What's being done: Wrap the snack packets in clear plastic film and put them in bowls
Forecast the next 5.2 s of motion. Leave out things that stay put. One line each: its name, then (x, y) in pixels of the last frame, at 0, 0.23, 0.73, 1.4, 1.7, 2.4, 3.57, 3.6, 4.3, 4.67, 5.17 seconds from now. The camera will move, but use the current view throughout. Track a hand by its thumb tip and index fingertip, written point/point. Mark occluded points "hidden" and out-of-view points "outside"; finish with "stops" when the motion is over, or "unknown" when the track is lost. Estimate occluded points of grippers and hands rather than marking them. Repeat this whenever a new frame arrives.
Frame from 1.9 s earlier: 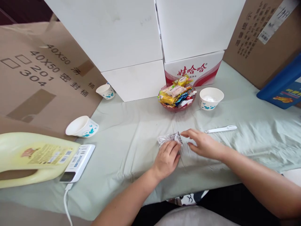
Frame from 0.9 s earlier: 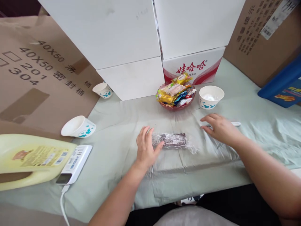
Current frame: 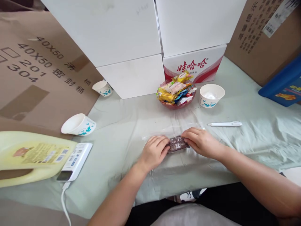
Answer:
brown snack packet: (177, 144) (175, 144) (173, 144) (183, 94) (175, 68) (173, 76) (173, 84) stops
yellow snack packet: (182, 77) (182, 77) (182, 77) (182, 77) (182, 77) hidden (188, 77) (187, 76) (183, 79) (181, 75) (183, 79)
left hand: (166, 146)/(170, 141) (165, 142)/(165, 137) (168, 155)/(172, 154) (168, 154)/(167, 140) (168, 154)/(167, 141) (168, 153)/(167, 141) (167, 153)/(168, 141) (167, 153)/(168, 141) (167, 153)/(168, 142) (167, 153)/(167, 142) (166, 165)/(167, 150)
right hand: (188, 139)/(181, 136) (186, 138)/(183, 132) (181, 142)/(177, 139) (186, 98)/(182, 93) (180, 72)/(176, 66) (180, 79)/(175, 74) (185, 75)/(188, 73) (184, 76)/(187, 74) (180, 80)/(181, 76) (180, 78)/(181, 72) (202, 170)/(184, 145)

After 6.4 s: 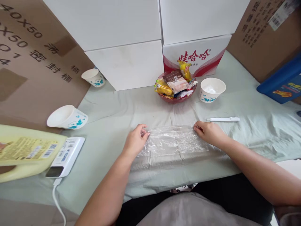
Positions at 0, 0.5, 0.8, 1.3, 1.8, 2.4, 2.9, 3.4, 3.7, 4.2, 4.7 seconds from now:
clear plastic film: (171, 140) (175, 140) (174, 143) (174, 142) (174, 137) (170, 135) (169, 134) (172, 134) (170, 134) (171, 134) (172, 138)
left hand: (148, 133)/(147, 128) (169, 146)/(171, 135) (169, 146)/(171, 133) (159, 149)/(157, 139) (147, 151)/(150, 155) (147, 135)/(147, 134) (142, 132)/(142, 129) (169, 147)/(170, 133) (163, 145)/(163, 130) (166, 144)/(168, 137) (166, 144)/(167, 140)
right hand: (196, 128)/(195, 129) (198, 126)/(198, 127) (183, 144)/(180, 130) (192, 161)/(184, 138) (201, 144)/(199, 148) (194, 128)/(193, 129) (194, 127)/(194, 128) (196, 124)/(194, 119) (181, 155)/(176, 132) (194, 139)/(190, 130) (199, 157)/(184, 144)

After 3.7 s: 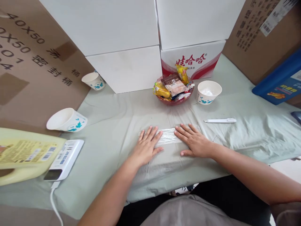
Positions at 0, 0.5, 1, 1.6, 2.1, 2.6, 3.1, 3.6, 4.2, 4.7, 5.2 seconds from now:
clear plastic film: (168, 136) (169, 135) (170, 139) (166, 145) (165, 141) stops
left hand: (161, 147)/(161, 132) (165, 145)/(166, 138) (165, 145)/(165, 142) (181, 168)/(185, 170) (158, 138)/(157, 144) (160, 137)/(157, 142) (159, 140)/(162, 142) (161, 152)/(171, 140) (162, 155)/(167, 148) (164, 157)/(170, 140) (165, 159)/(170, 145)
right hand: (179, 156)/(175, 133) (192, 140)/(188, 131) (197, 158)/(182, 145) (188, 154)/(176, 155) (181, 154)/(177, 153) (177, 159)/(172, 148) (176, 164)/(169, 150) stops

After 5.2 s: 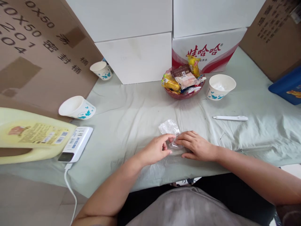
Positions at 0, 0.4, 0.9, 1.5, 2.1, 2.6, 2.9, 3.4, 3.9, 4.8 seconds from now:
clear plastic film: (170, 132) (170, 132) (170, 133) (173, 137) (181, 136) (180, 135) (183, 133) (201, 99) hidden hidden
white paper cup with teal print: (221, 88) (221, 88) (221, 88) (221, 88) (221, 88) (221, 88) (221, 88) (221, 88) (216, 89) (243, 53)
left hand: (171, 152)/(176, 139) (172, 152)/(176, 138) (170, 141)/(174, 141) (171, 140)/(174, 137) (171, 144)/(181, 133) (177, 141)/(178, 140) (178, 140)/(179, 138) (174, 139)/(176, 135) stops

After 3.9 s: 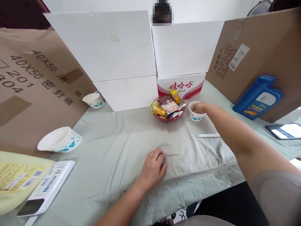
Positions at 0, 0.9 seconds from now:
white paper cup with teal print: (196, 112) (208, 87)
right hand: (195, 114)/(193, 113) (211, 98)/(214, 90)

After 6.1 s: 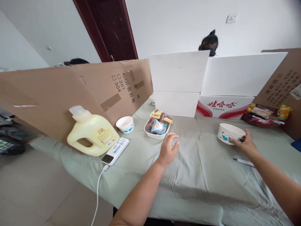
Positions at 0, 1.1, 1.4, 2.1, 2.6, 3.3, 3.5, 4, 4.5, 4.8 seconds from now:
white square bowl: (157, 132) (164, 143) (165, 146) (166, 133) (168, 121) (192, 128) (192, 128) (209, 128) (212, 128) (212, 128)
light blue wrapped snack packet: (159, 127) (169, 136) (168, 139) (160, 137) (154, 141) (156, 140) (155, 141) (157, 141) (191, 148) (205, 166)
pile of film-wrapped snack packets: (159, 120) (162, 129) (163, 128) (154, 126) (150, 134) (155, 132) (155, 132) (155, 132) (154, 135) (154, 135)
white utility knife: (245, 162) (245, 162) (245, 162) (245, 162) (245, 162) hidden hidden hidden (250, 162) (253, 161)
left hand: (177, 142)/(179, 138) (151, 124)/(152, 128) (163, 129)/(161, 127) (155, 129)/(149, 127) (147, 133)/(136, 129) (146, 132)/(146, 130) (144, 130)/(145, 128) (156, 135)/(152, 131) (191, 154)/(189, 150) (203, 170)/(203, 158)
right hand: (229, 136)/(244, 128) (179, 135)/(179, 134) (178, 136)/(178, 135) (168, 125)/(167, 123) (171, 124)/(169, 122) (203, 125)/(206, 123) (203, 132)/(206, 128) (220, 138)/(218, 135) (257, 171)/(254, 164) (256, 167)/(249, 162)

